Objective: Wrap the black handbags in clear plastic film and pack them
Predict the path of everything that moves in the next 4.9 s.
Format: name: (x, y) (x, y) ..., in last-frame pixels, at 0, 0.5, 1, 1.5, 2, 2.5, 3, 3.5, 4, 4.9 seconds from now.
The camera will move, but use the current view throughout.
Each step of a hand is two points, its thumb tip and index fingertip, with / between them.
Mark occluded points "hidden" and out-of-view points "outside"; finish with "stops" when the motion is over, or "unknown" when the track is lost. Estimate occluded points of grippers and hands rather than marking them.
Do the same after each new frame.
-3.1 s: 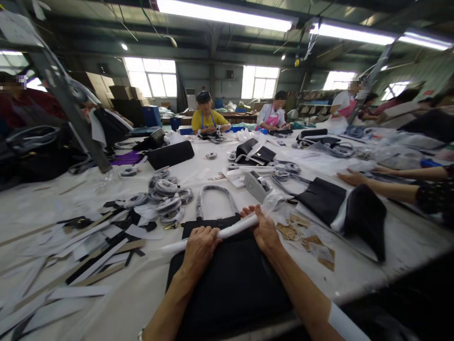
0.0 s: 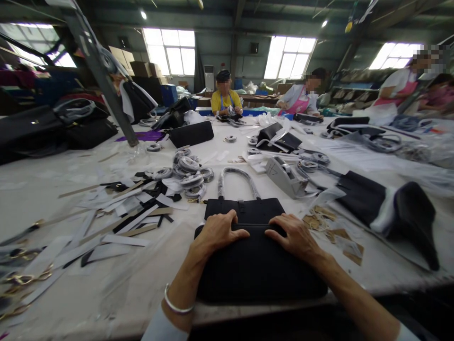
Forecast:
black handbag with gold clasp: (254, 254) (258, 256) (262, 259) (262, 265) (266, 271) (265, 275) (262, 287) (262, 284) (264, 289) (264, 290)
clear plastic film strip: (319, 200) (327, 205) (331, 211) (366, 243) stops
left hand: (247, 233)/(235, 224) (239, 227)/(223, 230) (220, 226)/(210, 229) (221, 226)/(210, 231) (210, 243)/(218, 244) (173, 287)/(215, 253) (232, 307)/(232, 247) (259, 257)/(239, 243) (255, 249)/(236, 244) (235, 251)/(220, 253)
right hand: (267, 231)/(270, 228) (282, 229)/(284, 228) (289, 232)/(291, 234) (295, 237)/(297, 224) (302, 241)/(300, 240) (325, 284)/(303, 258) (250, 280)/(249, 248) (262, 265)/(259, 253) (275, 274)/(267, 258) (269, 268)/(265, 257)

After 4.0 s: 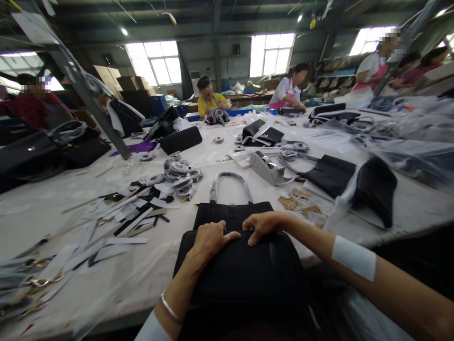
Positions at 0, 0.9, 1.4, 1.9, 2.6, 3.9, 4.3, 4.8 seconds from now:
black handbag with gold clasp: (238, 258) (238, 258) (238, 261) (241, 261) (236, 233) (235, 222) (237, 219) (236, 218)
left hand: (237, 231)/(223, 231) (221, 236)/(209, 240) (218, 240)/(213, 242) (180, 324)/(208, 254) (189, 258)/(197, 236) (198, 211)/(190, 203) (230, 215)/(226, 202) (230, 214)/(229, 202)
right hand: (252, 248)/(248, 238) (248, 245)/(247, 237) (252, 243)/(249, 246) (316, 304)/(262, 254) (285, 254)/(267, 230) (261, 198)/(266, 204) (259, 197)/(265, 196) (241, 210)/(240, 200)

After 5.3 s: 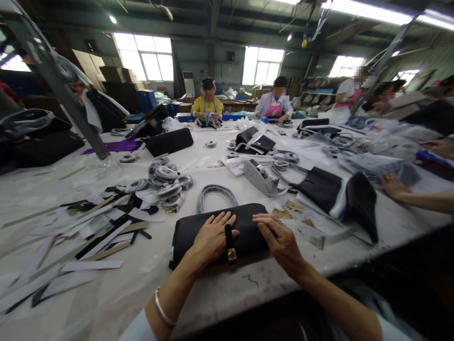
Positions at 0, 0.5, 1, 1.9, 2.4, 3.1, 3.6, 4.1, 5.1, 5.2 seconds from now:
clear plastic film strip: (309, 223) (307, 227) (312, 222) (312, 219) (311, 216) (326, 208) (310, 209) (308, 202) (339, 202) (344, 202)
left hand: (234, 234)/(239, 227) (233, 235)/(239, 227) (235, 233)/(239, 224) (234, 233)/(238, 221) (234, 233)/(237, 220) stops
right hand: (262, 223)/(254, 221) (280, 222)/(274, 221) (281, 217)/(283, 219) (291, 222)/(287, 229) (292, 213)/(299, 219) (298, 209)/(300, 221) (290, 224)/(286, 224) (285, 216)/(287, 215) (337, 196)/(346, 201) (346, 193)/(348, 199)

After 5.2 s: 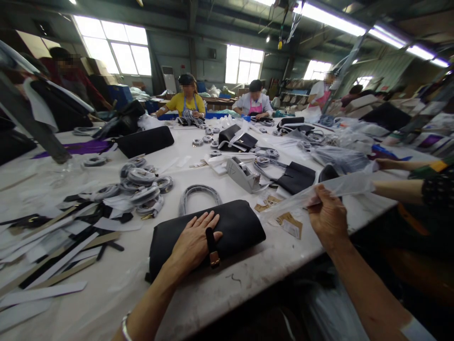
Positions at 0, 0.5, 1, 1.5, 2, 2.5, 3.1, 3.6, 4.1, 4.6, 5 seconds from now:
clear plastic film strip: (316, 194) (242, 204) (229, 217) (212, 225) (214, 232) (208, 230) (207, 228) (209, 234) (206, 242) stops
left hand: (218, 235)/(221, 218) (217, 237)/(222, 223) (206, 238)/(214, 211) (193, 215)/(202, 220) (193, 222)/(193, 234) (183, 219)/(189, 227) (177, 214)/(180, 220) (181, 218)/(182, 229) (174, 255)/(181, 258) (171, 261)/(179, 266) (169, 272)/(173, 273)
right hand: (316, 186)/(319, 191) (228, 207)/(225, 215) (210, 220)/(211, 228) (219, 212)/(208, 216) (218, 217)/(210, 223) (210, 233)/(209, 235) (221, 234)/(206, 222) (204, 262)/(202, 218) (204, 274)/(195, 237) (205, 280)/(189, 261) (203, 298)/(184, 262)

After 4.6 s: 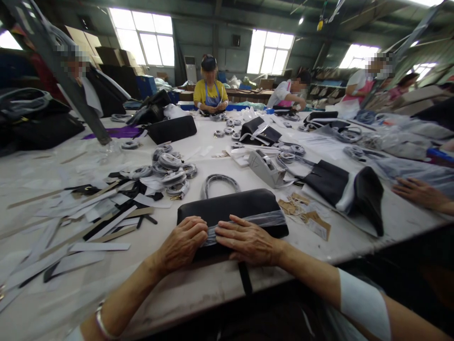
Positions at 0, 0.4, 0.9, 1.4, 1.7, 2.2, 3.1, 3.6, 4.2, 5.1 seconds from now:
clear plastic film strip: (234, 227) (235, 226) (234, 229) (214, 233) (190, 239) (188, 239) (237, 218) (236, 228) (242, 231) (244, 218)
left hand: (201, 238)/(207, 244) (199, 247)/(202, 249) (175, 276)/(178, 263) (171, 240)/(166, 241) (155, 240)/(158, 240) (162, 243)/(153, 250) (222, 234)/(225, 231) (201, 233)/(201, 232) (209, 237)/(211, 238) (221, 228)/(219, 233)
right hand: (231, 260)/(216, 241) (229, 275)/(212, 241) (231, 271)/(213, 242) (231, 270)/(212, 241) (231, 270)/(212, 241) (231, 270)/(212, 240) (230, 271)/(215, 244) (231, 268)/(211, 238) (232, 271)/(212, 237) (237, 250)/(227, 234)

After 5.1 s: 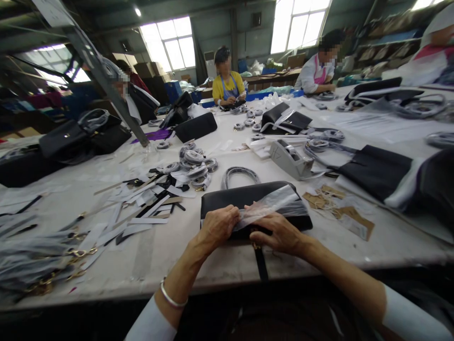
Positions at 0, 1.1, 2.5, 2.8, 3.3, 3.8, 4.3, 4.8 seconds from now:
clear plastic film strip: (261, 208) (264, 214) (258, 210) (255, 210) (252, 205) (254, 199) (255, 196) (252, 193)
left hand: (238, 217)/(237, 221) (238, 216)/(238, 221) (240, 216)/(238, 219) (240, 215)/(238, 218) (239, 212)/(237, 216) (240, 213)/(238, 214) (242, 208)/(237, 212) (240, 199)/(234, 204)
right hand: (253, 237)/(244, 222) (268, 242)/(255, 245) (269, 206)/(263, 202) (259, 212)/(248, 205) (254, 192)/(256, 199) (269, 215)/(258, 214) (265, 229)/(251, 222) (254, 230)/(253, 227)

